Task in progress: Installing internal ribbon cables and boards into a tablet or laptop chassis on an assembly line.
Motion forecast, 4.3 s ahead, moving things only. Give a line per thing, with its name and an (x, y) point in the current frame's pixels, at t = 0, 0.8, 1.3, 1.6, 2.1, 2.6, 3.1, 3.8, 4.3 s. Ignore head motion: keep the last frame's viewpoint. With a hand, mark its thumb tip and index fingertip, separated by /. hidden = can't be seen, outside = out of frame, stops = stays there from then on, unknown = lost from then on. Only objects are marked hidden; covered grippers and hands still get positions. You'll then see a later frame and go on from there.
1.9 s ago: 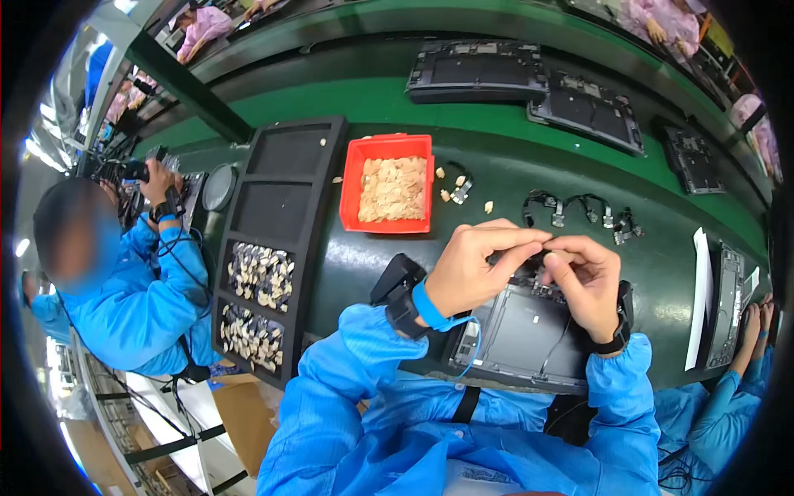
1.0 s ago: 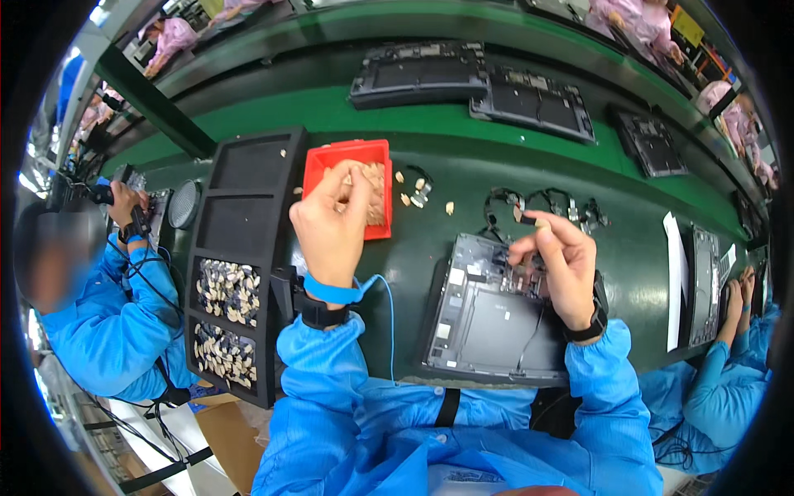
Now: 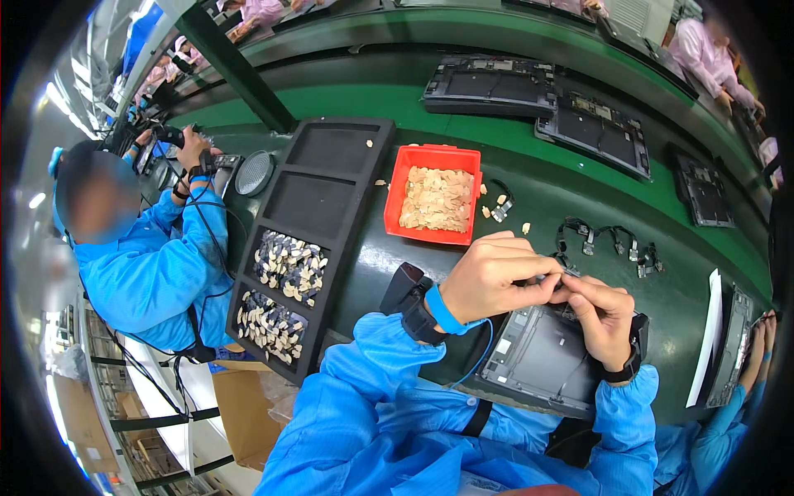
open tablet chassis: (543, 352) (543, 352) (543, 352) (543, 352) (543, 352) (570, 350) (552, 379) stops
black ribbon cable: (562, 279) (564, 284) (553, 289) (548, 279) (567, 264) (645, 341) (613, 348) (604, 350) (604, 349)
left hand: (550, 279)/(557, 270) (540, 294)/(562, 282) (538, 289)/(554, 280) (458, 194)/(464, 181) (559, 285)/(556, 282) (557, 305)/(562, 275) (579, 354)/(601, 343) (572, 346)/(594, 344) (572, 347)/(594, 343)
right hand: (570, 296)/(561, 273) (558, 294)/(552, 280) (552, 312)/(547, 293) (560, 303)/(552, 277) (571, 299)/(578, 256) (653, 352)/(654, 322) (620, 349)/(622, 344) (611, 351)/(609, 348) (611, 350)/(608, 349)

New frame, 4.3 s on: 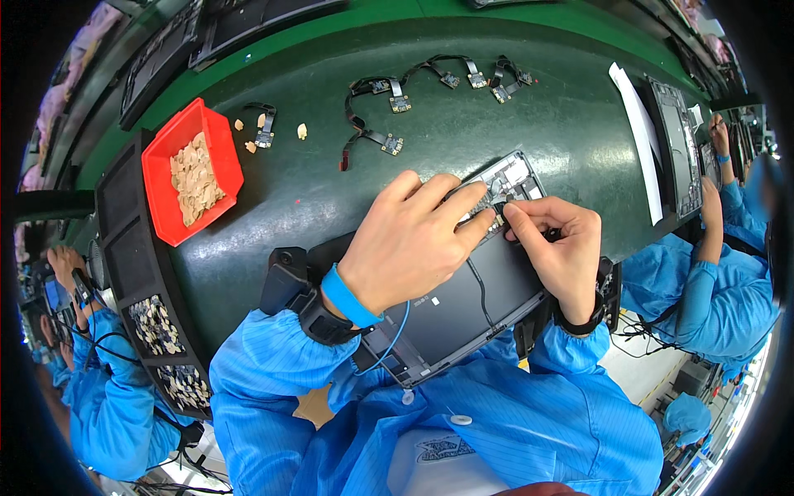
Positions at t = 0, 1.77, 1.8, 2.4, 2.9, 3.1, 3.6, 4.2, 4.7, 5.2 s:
open tablet chassis: (459, 273) (459, 273) (459, 273) (477, 270) (489, 267) (491, 266) (491, 266) (449, 245) (447, 251) (589, 3)
black ribbon cable: (500, 215) (502, 219) (502, 218) (552, 222) (541, 223) (541, 222) (537, 220) hidden hidden hidden
left hand: (453, 233)/(481, 215) (458, 235)/(483, 212) (458, 234)/(483, 211) (537, 245)/(547, 228) (525, 245)/(536, 228) (527, 245)/(538, 231) (526, 244)/(539, 229) (526, 328)/(521, 234) (527, 299)/(542, 247) (369, 311)/(368, 281)
right hand: (511, 210)/(508, 209) (510, 209)/(507, 211) (510, 208)/(508, 210) (554, 202)/(552, 180) (570, 200)/(566, 186) (570, 200)/(567, 187) (571, 201)/(569, 191) (537, 207)/(538, 198) (559, 233)/(549, 209) (653, 26)/(648, 20)

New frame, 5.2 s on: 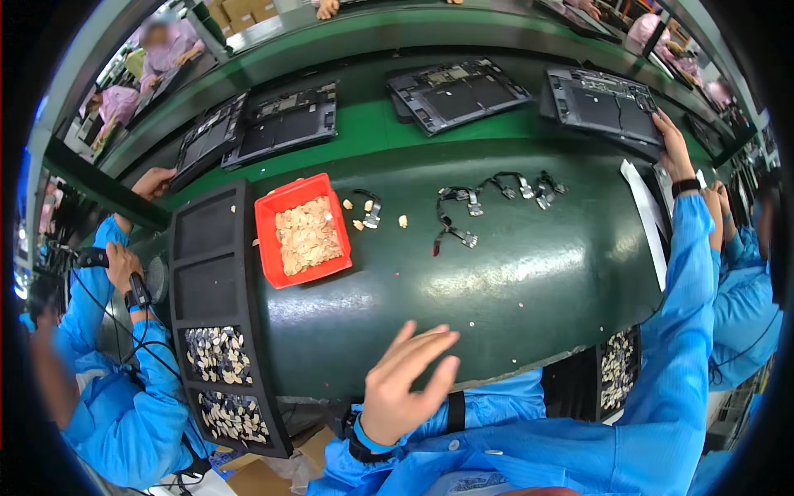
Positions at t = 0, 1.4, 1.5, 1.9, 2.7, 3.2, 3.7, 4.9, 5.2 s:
open tablet chassis: (604, 105) hidden hidden (494, 108) stops
open tablet chassis: hidden hidden (549, 157) (520, 286) (501, 312) stops
black ribbon cable: hidden hidden hidden (193, 324) hidden hidden hidden (419, 313) (408, 315)
left hand: (449, 359)/(452, 336) (218, 352)/(208, 345) (218, 348)/(211, 342) (195, 331)/(192, 325) (391, 342)/(377, 320) (416, 343)/(411, 324) (375, 340)/(368, 329) (395, 321)/(389, 299) (389, 316)/(389, 304)

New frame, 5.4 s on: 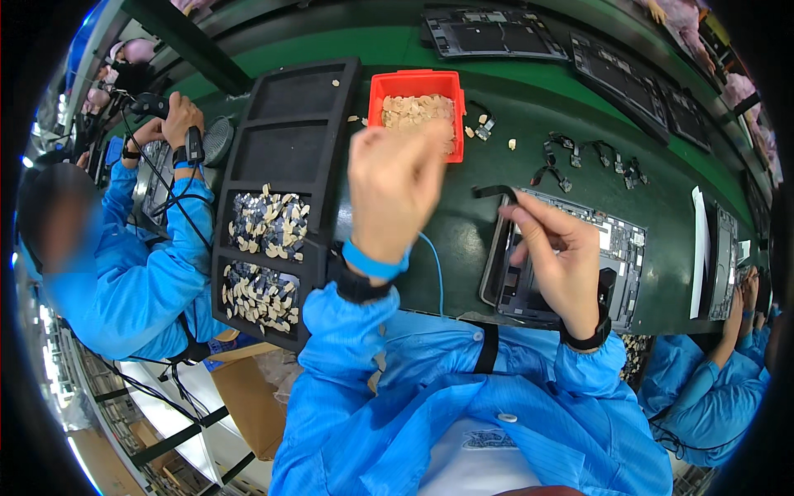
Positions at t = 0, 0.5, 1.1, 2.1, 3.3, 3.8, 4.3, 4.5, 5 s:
open tablet chassis: (494, 35) (494, 35) (494, 35) (494, 35) (429, 19) (671, 154) (668, 249) stops
black ribbon cable: (495, 192) (558, 223) (610, 277) (605, 271) (598, 273) (605, 305) (614, 294) (616, 270) (607, 267)
left hand: (438, 141)/(436, 132) (545, 246)/(544, 245) (573, 266)/(598, 256) (566, 251)/(596, 259) (367, 7)/(361, 21) (637, 76)/(622, 79) (652, 191)/(657, 171) (593, 245)/(611, 249) (575, 269)/(598, 263)
right hand: (515, 221)/(507, 196) (566, 229)/(557, 205) (619, 277)/(617, 275) (611, 266)/(607, 268) (605, 270)/(602, 274) (607, 311)/(610, 309) (620, 297)/(618, 297) (625, 270)/(621, 270) (616, 267)/(613, 269)

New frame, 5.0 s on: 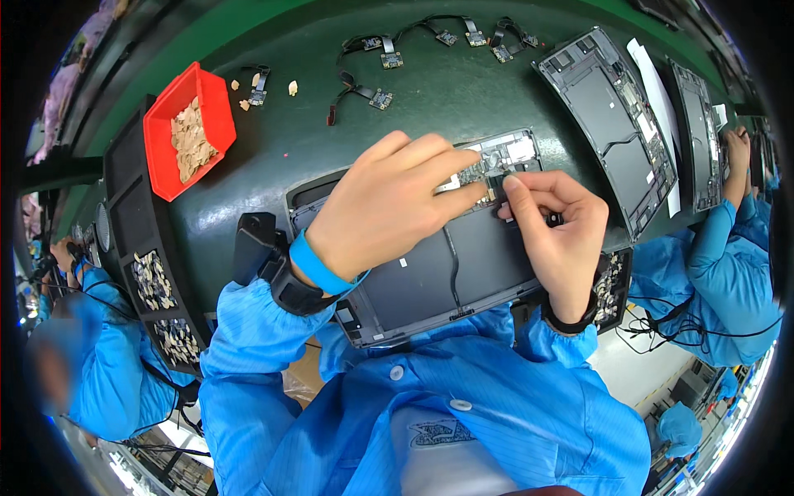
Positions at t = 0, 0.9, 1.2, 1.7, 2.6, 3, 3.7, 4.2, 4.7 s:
open tablet chassis: (428, 242) (428, 242) (428, 242) (428, 242) (428, 242) (428, 242) (428, 242) (456, 238) (457, 233)
black ribbon cable: (498, 188) (494, 193) (506, 193) (496, 193) (494, 194) (510, 194) (539, 195) (547, 206) (539, 205)
left hand: (441, 208)/(480, 187) (441, 219)/(477, 191) (448, 213)/(486, 187) (433, 212)/(483, 190) (435, 213)/(481, 189) (486, 209)/(491, 196) (522, 221)/(531, 188) (520, 229)/(536, 214) (517, 225)/(532, 210)
right hand: (515, 184)/(514, 185) (507, 185)/(507, 190) (515, 184)/(516, 187) (506, 192)/(508, 194) (506, 189)/(505, 189) (535, 187)/(531, 184) (550, 183)/(572, 168) (557, 196)/(586, 176) (577, 187)/(599, 177)

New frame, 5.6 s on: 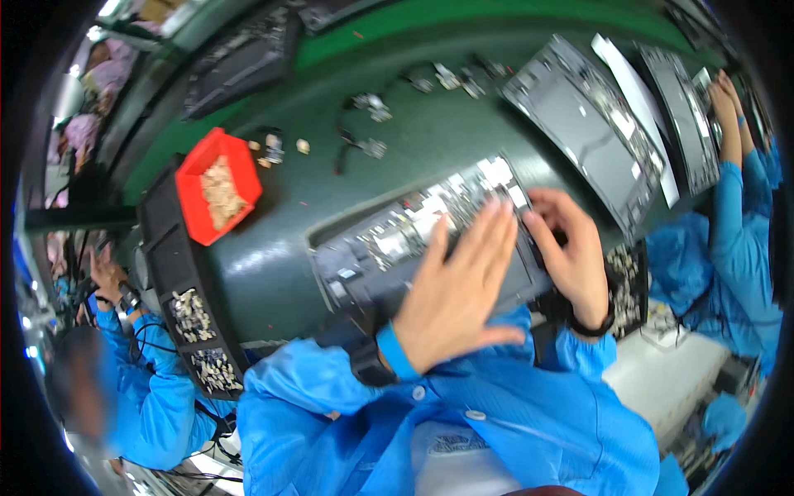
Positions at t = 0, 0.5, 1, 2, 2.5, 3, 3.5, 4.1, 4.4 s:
open tablet chassis: (428, 248) (438, 241) (405, 273) outside (273, 8) stops
open tablet chassis: (341, 10) (341, 10) (341, 10) outside (471, 254) (425, 226) (415, 228) (366, 272) (366, 272)
black ribbon cable: hidden hidden hidden hidden hidden hidden hidden (207, 313) (327, 193)
left hand: (516, 324)/(509, 230) (501, 316)/(520, 241) (350, 293)/(296, 266) (157, 37)/(172, 29) outside (169, 283)/(156, 278) (194, 293)/(182, 283) (186, 302)/(170, 293) (317, 193)/(304, 172)
right hand: (533, 216)/(530, 199) (539, 244)/(536, 203) (503, 280)/(500, 250) outside (584, 250)/(572, 229) (523, 226)/(527, 208) (508, 218)/(522, 212) (365, 253)/(343, 217) (340, 206)/(326, 178)

